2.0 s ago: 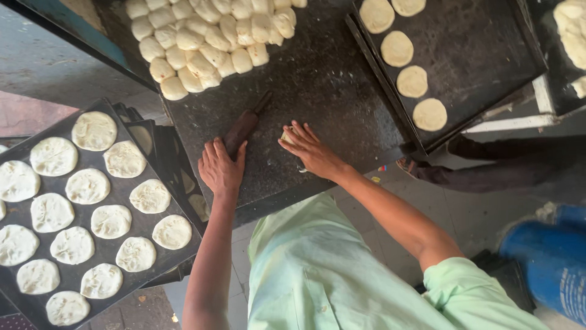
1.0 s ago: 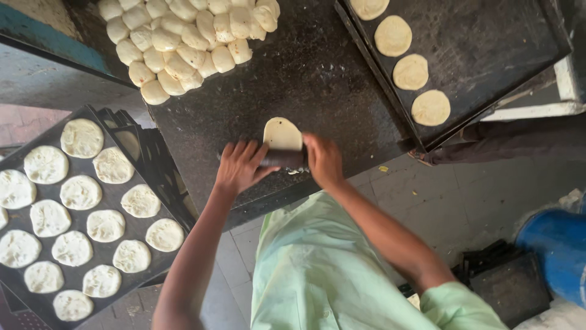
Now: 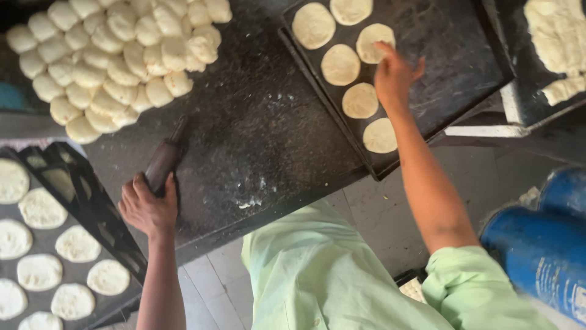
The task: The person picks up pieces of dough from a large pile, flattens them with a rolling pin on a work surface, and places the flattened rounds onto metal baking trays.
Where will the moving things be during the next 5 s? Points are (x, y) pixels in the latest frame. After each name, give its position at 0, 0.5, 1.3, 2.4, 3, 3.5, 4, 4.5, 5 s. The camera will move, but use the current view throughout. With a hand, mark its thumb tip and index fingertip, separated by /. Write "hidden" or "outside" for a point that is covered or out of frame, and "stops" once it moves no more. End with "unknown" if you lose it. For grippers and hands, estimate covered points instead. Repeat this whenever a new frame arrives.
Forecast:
dark wooden rolling pin: (161, 165) (155, 167) (152, 162) (201, 203) (157, 171) (155, 171) (144, 179) (135, 173) (153, 171)
piece of pale dough: hidden (189, 47) (206, 180) (214, 173) (353, 127) (397, 77) (389, 80) stops
piece of pale dough: hidden hidden hidden hidden hidden hidden hidden (208, 148) (211, 175)
left hand: (171, 175)/(142, 177) (163, 178)/(131, 175) (157, 176)/(125, 171) (196, 207)/(173, 193) (167, 180)/(138, 186) (164, 179)/(135, 186) (153, 188)/(121, 190) (142, 185)/(110, 185) (160, 181)/(130, 177)
right hand: (384, 60)/(377, 49) (202, 55)/(182, 36) (217, 188)/(204, 163) (234, 173)/(236, 157) (362, 118)/(358, 119) (349, 87)/(351, 91) unknown

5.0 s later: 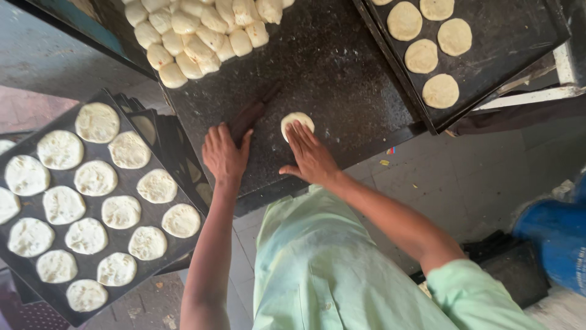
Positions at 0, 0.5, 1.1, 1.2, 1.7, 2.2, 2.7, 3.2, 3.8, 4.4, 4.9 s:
dark wooden rolling pin: (245, 120) (292, 115) (247, 119) (248, 123) (238, 120) (231, 123) (230, 122) (231, 118) (285, 107) (236, 125) (237, 131)
piece of pale dough: (297, 126) (299, 130) (301, 140) (323, 145) (490, 74) (478, 76) stops
piece of pale dough: hidden hidden hidden hidden hidden (275, 9) (295, 121) (285, 124) (291, 123) (291, 134) outside
left hand: (251, 131)/(225, 125) (290, 120)/(264, 104) (252, 129)/(229, 122) (252, 131)/(229, 124) (244, 133)/(220, 131) (238, 133)/(213, 128) (232, 131)/(205, 127) (234, 132)/(208, 123) (288, 116)/(260, 100) (241, 136)/(216, 132) (245, 137)/(219, 136)
right hand: (279, 166)/(285, 123) (312, 85)/(309, 77) (299, 134)/(300, 128) (327, 134)/(325, 131) (509, 71)/(498, 86) (289, 38)/(282, 16) (302, 140)/(295, 112) (280, 153)/(281, 110) (304, 77)/(305, 77) (290, 125)/(290, 118) outside

